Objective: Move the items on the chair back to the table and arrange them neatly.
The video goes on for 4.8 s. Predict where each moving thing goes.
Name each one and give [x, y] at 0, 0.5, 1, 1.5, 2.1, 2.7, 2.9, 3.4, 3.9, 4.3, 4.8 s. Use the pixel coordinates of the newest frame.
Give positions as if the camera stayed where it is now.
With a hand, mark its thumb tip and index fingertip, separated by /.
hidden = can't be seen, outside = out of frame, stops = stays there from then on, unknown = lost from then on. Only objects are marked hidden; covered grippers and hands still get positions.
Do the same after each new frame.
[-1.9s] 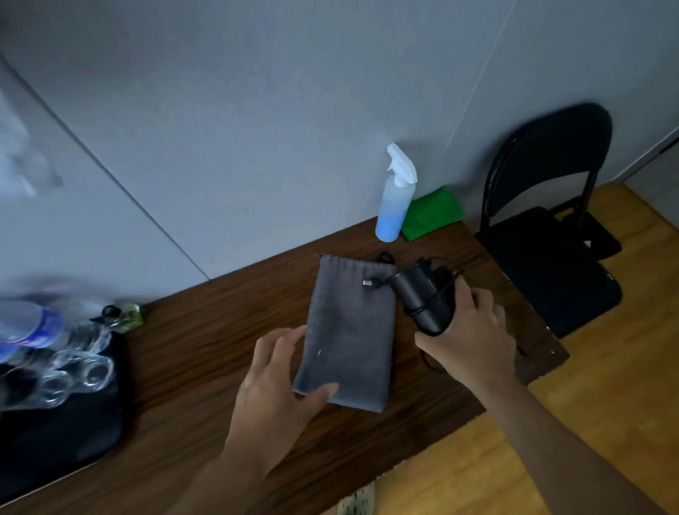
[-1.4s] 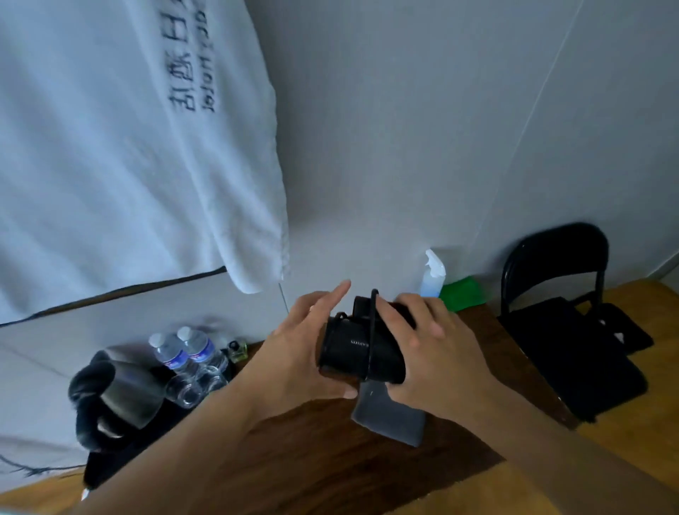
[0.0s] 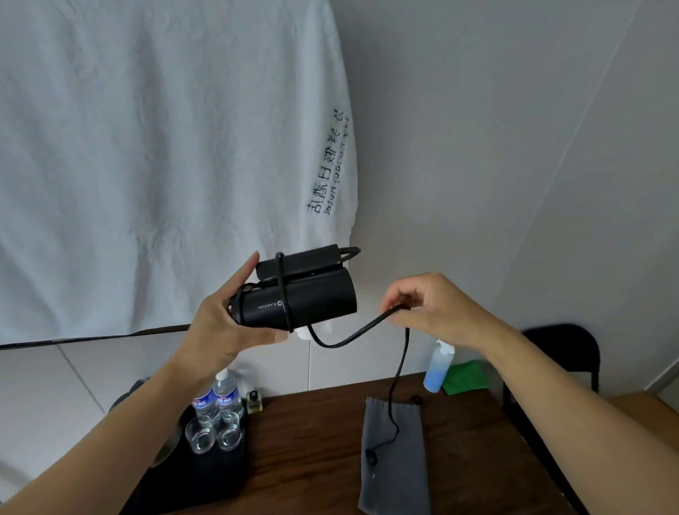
black folding hair dryer: [297, 293] [312, 279] [341, 325] [318, 293] [336, 247] [333, 245] [327, 258] [342, 334] [322, 271] [304, 229] [323, 305]
left hand: [285, 343]/[263, 256] [304, 318]/[272, 240] [308, 361]/[318, 260] [292, 350]/[284, 230] [313, 304]/[299, 191] [312, 289]/[295, 192] [304, 298]/[298, 208] [309, 374]/[318, 265] [306, 346]/[282, 221] [295, 282]/[254, 188] [294, 346]/[296, 250]
right hand: [386, 317]/[380, 315] [349, 357]/[362, 367] [374, 275]/[362, 267] [377, 294]/[363, 254] [337, 322]/[318, 288] [354, 316]/[343, 311] [369, 314]/[349, 295] [406, 247]/[403, 236] [376, 306]/[364, 291] [352, 355]/[323, 338] [371, 261]/[361, 267]

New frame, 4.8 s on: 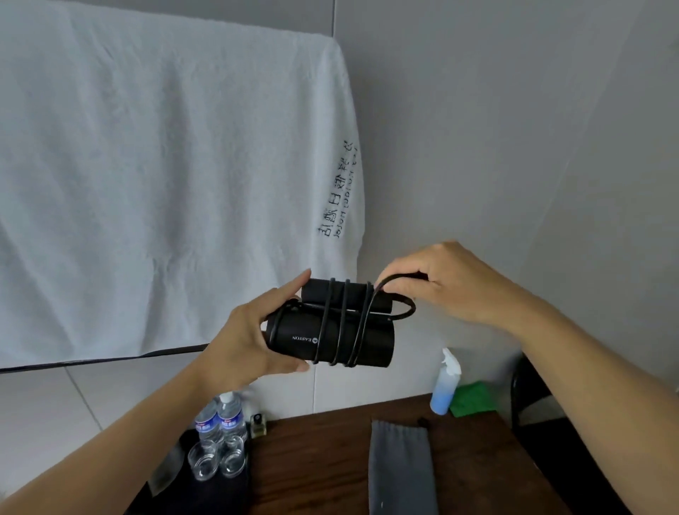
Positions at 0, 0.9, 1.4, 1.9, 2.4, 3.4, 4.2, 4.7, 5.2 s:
black folding hair dryer: [335, 326] [322, 307] [341, 323] [382, 381] [454, 393] outside outside outside outside
gray drawstring pouch: [402, 469] [402, 469] [402, 469] [402, 469] [402, 469] [413, 466] [355, 498] [358, 491] [364, 482]
left hand: [307, 367]/[309, 273] [295, 367]/[290, 267] [329, 372]/[299, 287] [348, 424]/[331, 346] [442, 441]/[420, 389] outside/[429, 508] outside/[386, 504] [389, 510]/outside [392, 503]/outside
right hand: [382, 284]/[372, 289] [354, 348]/[351, 360] [335, 356]/[343, 333] [377, 390]/[380, 379] [451, 406]/[449, 387] outside outside outside outside

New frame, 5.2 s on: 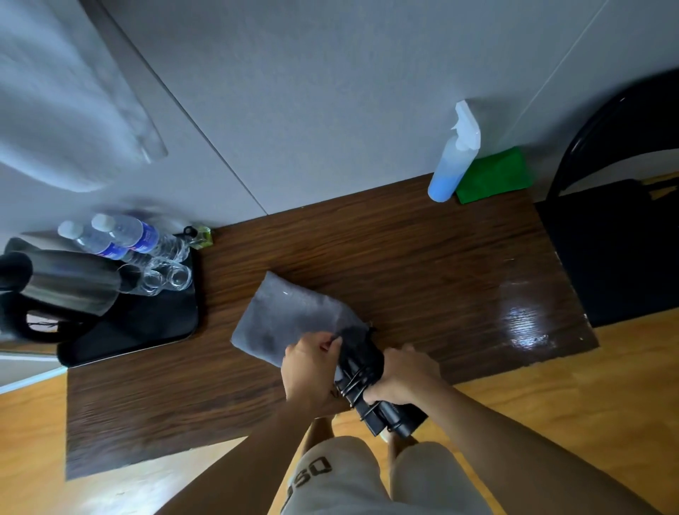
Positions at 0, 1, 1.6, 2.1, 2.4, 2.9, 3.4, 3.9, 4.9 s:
black folding hair dryer: [373, 384] [349, 392] [341, 369] [320, 360] [311, 353] [307, 339] [324, 341] hidden hidden
gray drawstring pouch: [295, 321] [297, 313] [277, 309] [262, 313] [266, 310] [304, 353] [327, 345] [369, 333] [309, 341]
left hand: [337, 335]/[338, 347] [320, 375]/[332, 363] [328, 342]/[336, 330] [304, 341]/[315, 330] [308, 338]/[317, 332] [286, 308]/[300, 300] [298, 317]/[313, 302] [286, 316]/[288, 333] [210, 261]/[213, 299]
right hand: [363, 398]/[384, 370] [325, 370]/[351, 351] [333, 345]/[340, 336] [310, 398]/[313, 334] [310, 360]/[335, 328] [332, 311]/[338, 333] [363, 296]/[367, 309] [419, 288]/[403, 296] [384, 282]/[387, 293]

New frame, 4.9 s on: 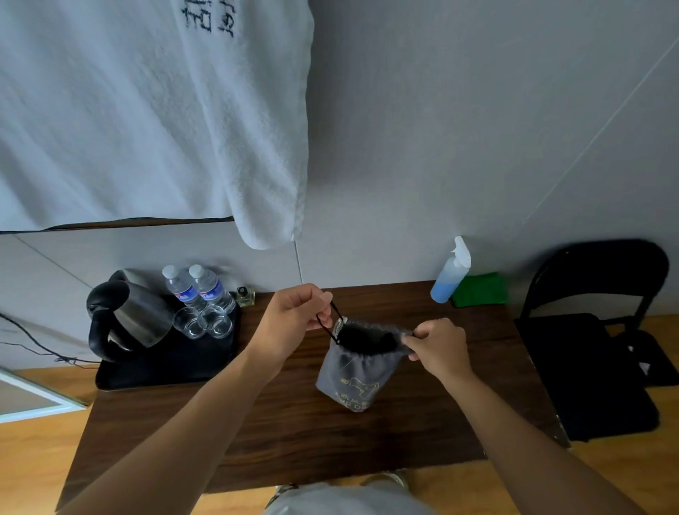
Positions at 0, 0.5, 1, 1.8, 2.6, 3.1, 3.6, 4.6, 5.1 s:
gray drawstring pouch: [359, 365] [361, 360] [369, 333] [310, 328] [282, 355] [270, 345] [278, 328] [283, 351] [282, 336]
left hand: [327, 295]/[327, 315] [319, 301]/[322, 317] [320, 270]/[329, 284] [301, 299]/[328, 263] [309, 304]/[312, 314] [302, 323]/[293, 309] [281, 309]/[277, 308] [263, 307]/[264, 299] [287, 392]/[278, 344]
right hand: [406, 339]/[408, 346] [382, 312]/[383, 322] [387, 279]/[387, 283] [324, 276]/[318, 268] [297, 261]/[304, 266] [273, 287]/[270, 289] [293, 263]/[280, 256] [302, 307]/[307, 314] [297, 386]/[305, 338]

